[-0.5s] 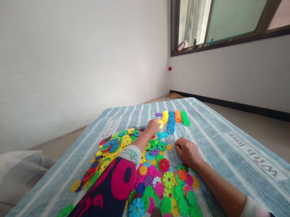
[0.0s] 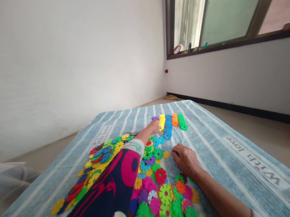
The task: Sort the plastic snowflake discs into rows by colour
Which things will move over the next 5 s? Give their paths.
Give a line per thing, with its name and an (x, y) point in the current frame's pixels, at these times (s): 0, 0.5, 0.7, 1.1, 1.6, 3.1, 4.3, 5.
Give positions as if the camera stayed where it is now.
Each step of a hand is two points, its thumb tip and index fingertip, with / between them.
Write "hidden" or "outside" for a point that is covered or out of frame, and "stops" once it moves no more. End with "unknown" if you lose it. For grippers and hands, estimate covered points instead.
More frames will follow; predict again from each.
pile of mixed-colour snowflake discs: (140, 177) (140, 177) (140, 177) (140, 177) (140, 177) (142, 186) (140, 184) (139, 189)
right hand: (175, 151)/(173, 155) (174, 151)/(173, 155) (174, 151)/(173, 155) (174, 151)/(173, 155) (175, 152)/(173, 155) (177, 158)/(175, 158) stops

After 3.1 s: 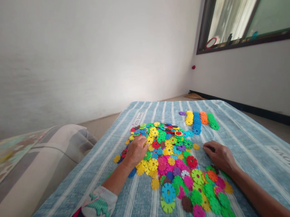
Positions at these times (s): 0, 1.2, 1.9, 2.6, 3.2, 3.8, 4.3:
left hand: (146, 144)/(148, 145) (147, 142)/(149, 145) (174, 167)/(173, 154) (155, 151)/(156, 151) (152, 155)/(157, 151) (153, 157)/(157, 152) (155, 154)/(158, 155)

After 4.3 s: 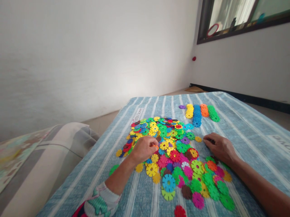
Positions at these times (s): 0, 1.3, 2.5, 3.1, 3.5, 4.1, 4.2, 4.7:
orange snowflake disc: (155, 148) (186, 151) (186, 152) stops
left hand: (155, 147)/(158, 148) (172, 150)/(167, 139) (145, 150)/(149, 140) (141, 138)/(141, 142) (142, 135)/(143, 134) (164, 149)/(160, 146) (163, 147)/(159, 143) (166, 148)/(160, 142)
right hand: (205, 140)/(203, 141) (189, 153)/(186, 154) (188, 152)/(187, 155) (188, 153)/(187, 155) (188, 153)/(187, 156) (188, 155)/(186, 156) stops

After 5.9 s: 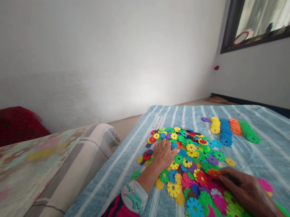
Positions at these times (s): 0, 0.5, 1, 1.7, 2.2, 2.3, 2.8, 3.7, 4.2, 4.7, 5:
orange snowflake disc: (215, 173) (215, 173) (214, 170) (238, 127) (236, 128) stops
pile of mixed-colour snowflake discs: (193, 173) (192, 173) (190, 171) (187, 161) (187, 161) (187, 161) (187, 161) (190, 165) (189, 169) stops
left hand: (178, 150)/(171, 145) (174, 146)/(165, 141) (177, 147)/(170, 140) (175, 147)/(170, 139) (174, 146)/(169, 139) (174, 147)/(170, 139) (174, 147)/(170, 140) (175, 149)/(171, 141) (179, 154)/(176, 154) (195, 164)/(188, 150) (204, 178)/(199, 161)
right hand: (218, 178)/(215, 177) (218, 177)/(215, 179) (219, 174)/(216, 178) (245, 128)/(239, 129) (241, 128)/(237, 127) (241, 128)/(237, 126) (239, 131)/(240, 127) (235, 143)/(235, 143) (226, 165)/(224, 168) (223, 166)/(221, 168) (224, 166)/(221, 168)

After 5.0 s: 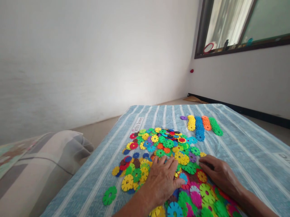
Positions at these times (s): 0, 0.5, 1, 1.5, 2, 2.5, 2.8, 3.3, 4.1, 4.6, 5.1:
left hand: (184, 180)/(179, 163) (164, 147)/(161, 145) (183, 159)/(179, 146) (162, 148)/(159, 148) (172, 154)/(171, 156) (182, 148)/(184, 144) (185, 149)/(185, 145) (172, 154)/(171, 153) (167, 165)/(167, 163) (167, 167)/(168, 162) (162, 172)/(164, 166)

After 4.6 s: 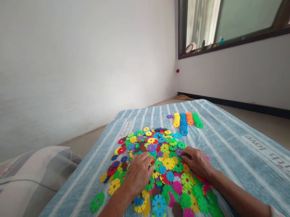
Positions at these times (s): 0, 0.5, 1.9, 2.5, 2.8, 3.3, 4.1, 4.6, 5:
red snowflake disc: hidden hidden hidden hidden (152, 161) (150, 159) (167, 170) (167, 170) (173, 169)
left hand: (152, 167)/(154, 162) (148, 172)/(149, 166) (165, 183)/(168, 179) (162, 171)/(166, 171) (152, 163)/(155, 161) (149, 163)/(151, 158) (148, 162)/(150, 160) (150, 164)/(154, 162) (151, 169)/(154, 168)
right hand: (184, 155)/(182, 159) (184, 155)/(182, 157) (186, 157)/(184, 158) (185, 156)/(183, 157) (185, 157)/(183, 158) (185, 157)/(183, 158) (185, 155)/(184, 159) (171, 174)/(167, 164) (172, 173)/(170, 166)

